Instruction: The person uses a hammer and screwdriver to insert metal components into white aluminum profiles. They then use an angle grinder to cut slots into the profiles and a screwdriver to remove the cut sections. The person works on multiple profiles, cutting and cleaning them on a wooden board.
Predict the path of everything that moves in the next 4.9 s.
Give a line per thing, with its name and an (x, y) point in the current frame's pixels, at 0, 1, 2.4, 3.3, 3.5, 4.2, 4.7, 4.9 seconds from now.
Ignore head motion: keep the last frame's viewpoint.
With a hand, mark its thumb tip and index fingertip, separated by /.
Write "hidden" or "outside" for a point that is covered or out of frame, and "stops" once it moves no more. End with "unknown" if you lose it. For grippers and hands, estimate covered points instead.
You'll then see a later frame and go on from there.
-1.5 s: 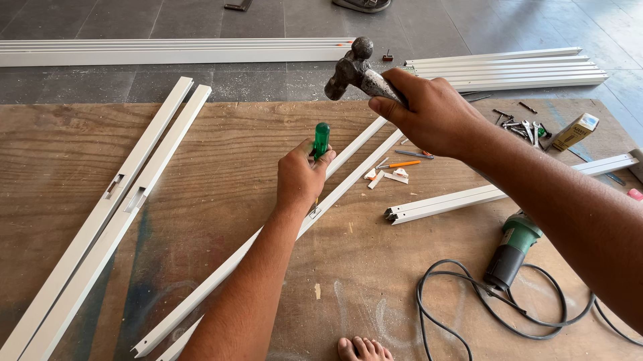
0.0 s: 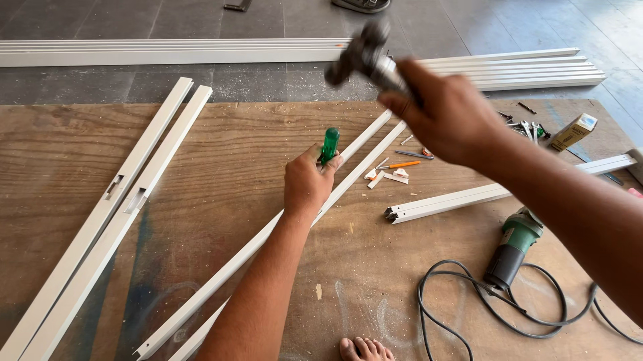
ball-peen hammer: (390, 76) (373, 123) (383, 115) (364, 126) (354, 128) (345, 132) (343, 40) (319, 110)
green-handled screwdriver: (329, 149) (320, 158) (328, 180) (279, 158) (278, 152) (280, 148) (292, 145) (294, 144)
left hand: (343, 156)/(334, 157) (334, 165)/(326, 166) (342, 188)/(329, 181) (293, 153)/(289, 153) (295, 151)/(289, 150) (298, 152)/(289, 150) (308, 152)/(301, 153) (309, 152)/(302, 153)
right hand: (386, 99)/(403, 101) (368, 140)/(383, 132) (374, 136)/(385, 125) (359, 142)/(377, 140) (347, 142)/(364, 139) (340, 146)/(354, 139) (338, 57)/(350, 45) (314, 126)/(336, 119)

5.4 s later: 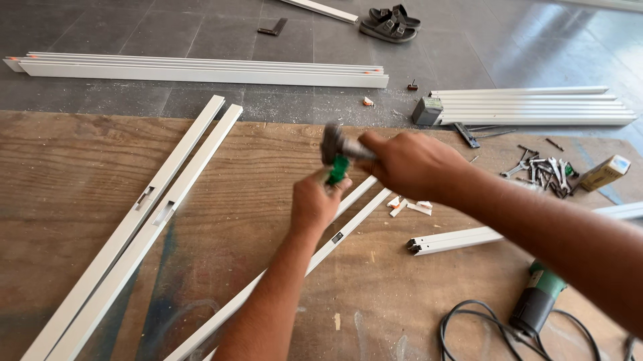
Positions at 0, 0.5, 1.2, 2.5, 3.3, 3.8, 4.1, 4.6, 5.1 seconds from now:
ball-peen hammer: (356, 150) (378, 125) (374, 139) (388, 135) (382, 140) (382, 141) (383, 142) (387, 128) (392, 88)
green-handled screwdriver: (337, 172) (326, 170) (323, 169) (324, 164) stops
left hand: (352, 178)/(345, 177) (340, 175)/(334, 177) (338, 176)/(333, 177) (338, 170)/(332, 171) (341, 175)/(336, 176) stops
right hand: (358, 163)/(371, 155) (373, 140)/(391, 136) (368, 156)/(384, 147) (385, 153)/(400, 150) (376, 155)/(397, 157) (376, 156)/(396, 157) (377, 157)/(396, 157) (381, 147)/(398, 149) (383, 115)/(398, 111)

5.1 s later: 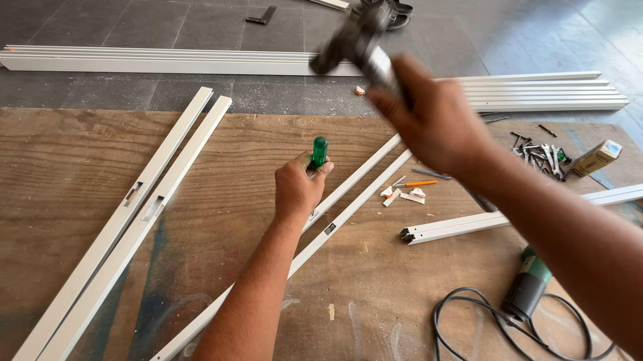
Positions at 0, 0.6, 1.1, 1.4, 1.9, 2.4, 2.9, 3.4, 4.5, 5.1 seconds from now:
ball-peen hammer: (380, 70) (395, 59) (397, 60) (365, 127) (384, 138) (417, 124) (401, 148) (395, 162) (399, 170) (433, 163)
green-handled screwdriver: (318, 155) (323, 155) (319, 156) (318, 162) (310, 171) (321, 152) (308, 204) (318, 216) (335, 207) (345, 195)
left hand: (333, 164)/(326, 167) (336, 165)/(329, 166) (331, 164)/(325, 162) (331, 169)/(323, 167) (322, 174)/(316, 173) (332, 154)/(329, 158) (318, 202)/(315, 200) (330, 211)/(329, 207) (347, 209)/(341, 204) (356, 200)/(348, 195)
right hand: (371, 99)/(387, 95) (375, 89)/(386, 88) (387, 85)/(402, 97) (359, 140)/(375, 133) (368, 151)/(382, 151) (395, 132)/(404, 135) (386, 156)/(396, 153) (381, 166)/(391, 165) (379, 174)/(393, 178) (419, 182)/(428, 163)

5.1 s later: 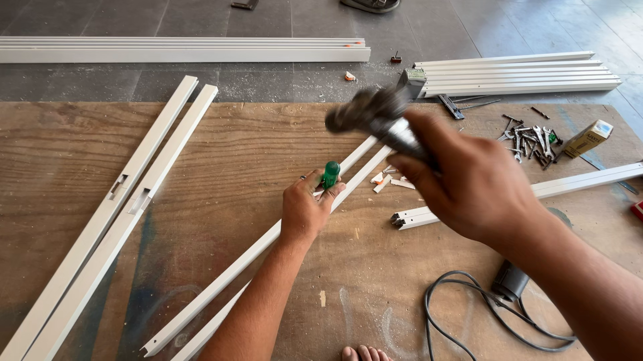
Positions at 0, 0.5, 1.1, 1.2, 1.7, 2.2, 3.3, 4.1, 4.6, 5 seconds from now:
ball-peen hammer: (402, 135) (388, 159) (387, 265) (386, 264) (399, 279) (381, 274) stops
green-handled screwdriver: (330, 178) (332, 176) (341, 255) (348, 250) (343, 257) stops
white slotted aluminum profile: (271, 236) (271, 236) (271, 236) (271, 236) (278, 179) (188, 39) (193, 99) (253, 178) (276, 201) (277, 201)
white slotted aluminum profile: (346, 190) (346, 190) (346, 190) (346, 190) (278, 198) (234, 68) (218, 98) (273, 175) (292, 199) (298, 201)
left hand: (344, 185)/(336, 181) (345, 181)/(336, 179) (326, 228)/(324, 241) (322, 231)/(309, 237) (258, 225)/(249, 213) (268, 143)/(226, 125) (276, 147)/(229, 113) (274, 221)/(269, 212) (287, 244)/(285, 248) (274, 249)/(263, 250)
right hand: (399, 162)/(409, 143) (376, 173)/(385, 157) (373, 270)/(384, 273) (379, 271)/(391, 276) (351, 237)/(359, 230) (232, 149)/(236, 121) (231, 143)/(221, 87) (269, 153)/(265, 155) (298, 206)/(295, 208) (301, 209)/(313, 211)

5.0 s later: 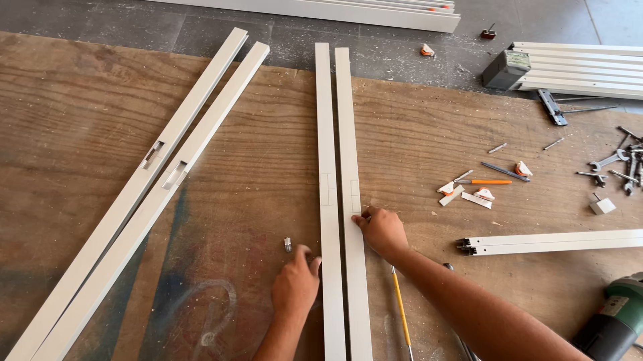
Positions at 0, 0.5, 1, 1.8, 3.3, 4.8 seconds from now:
white slotted aluminum profile: (329, 206) (329, 206) (334, 204) (339, 229) (350, 244) (350, 244)
white slotted aluminum profile: (352, 208) (351, 207) (351, 207) (353, 223) (371, 243) (371, 243)
green angle grinder: (616, 317) (616, 317) (616, 317) (616, 317) (616, 317) (456, 307)
small aluminum offcut: (287, 244) (285, 241) (394, 226) (481, 216) stops
left hand: (318, 257)/(303, 254) (288, 238)/(277, 236) (354, 238)/(337, 218) (385, 288)/(353, 251) (405, 332)/(381, 280) outside/(474, 349)
right hand: (353, 216)/(365, 217) (350, 232)/(354, 225) (397, 213)/(384, 217) (481, 268)/(492, 245) (622, 302)/outside (476, 272)/(439, 286)

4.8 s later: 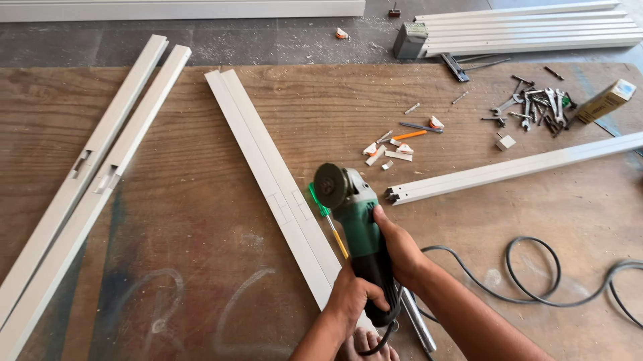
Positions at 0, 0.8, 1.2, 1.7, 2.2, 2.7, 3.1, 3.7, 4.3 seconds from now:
green angle grinder: (364, 239) (360, 231) (349, 214) (347, 215) (345, 215) (346, 216) (346, 215) (345, 214) (348, 219)
left hand: (382, 301)/(384, 271) (383, 280)/(386, 261) (356, 228)/(356, 240) (353, 220)/(341, 210) (350, 218)/(336, 211) (351, 218)/(337, 211) (350, 216)/(337, 211) (350, 217)/(338, 212) (353, 221)/(339, 217)
right hand: (379, 209)/(356, 229) (346, 216)/(350, 218) (329, 203)/(345, 214) (330, 208)/(344, 216) (328, 207)/(344, 214) (329, 207)/(346, 214) (328, 206)/(346, 211) (328, 205)/(348, 210) (329, 210)/(349, 216)

